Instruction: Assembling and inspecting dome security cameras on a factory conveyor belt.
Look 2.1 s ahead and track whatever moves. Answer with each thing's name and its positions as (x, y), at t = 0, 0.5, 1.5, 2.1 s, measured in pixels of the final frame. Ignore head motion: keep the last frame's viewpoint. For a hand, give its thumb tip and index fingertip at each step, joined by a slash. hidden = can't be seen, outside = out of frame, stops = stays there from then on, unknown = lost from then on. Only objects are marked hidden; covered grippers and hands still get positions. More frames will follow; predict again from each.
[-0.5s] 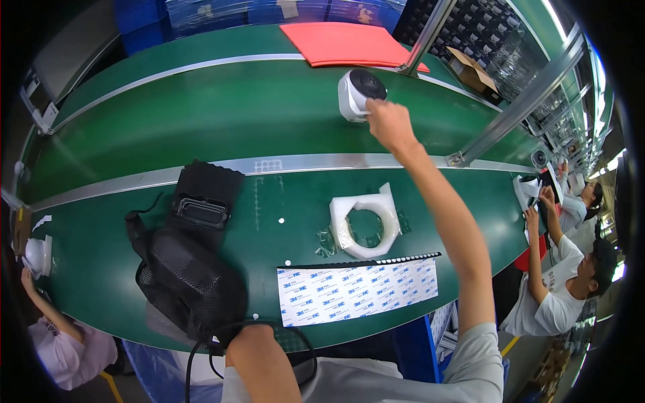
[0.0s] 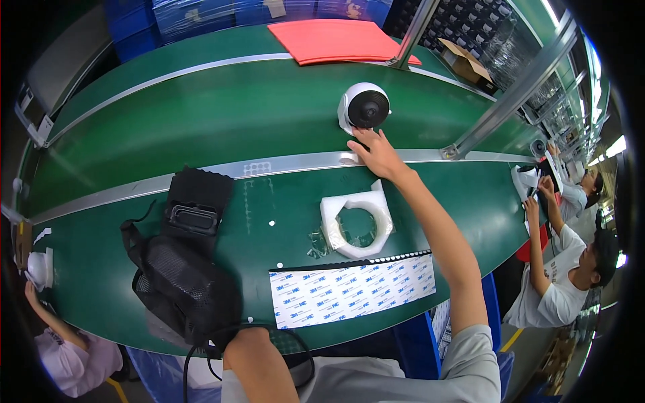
white dome security camera with black face: (364, 108) (417, 117) stops
right hand: (347, 145)/(353, 128) (366, 163)/(374, 142) (340, 252)/(354, 244) (334, 251)/(352, 245)

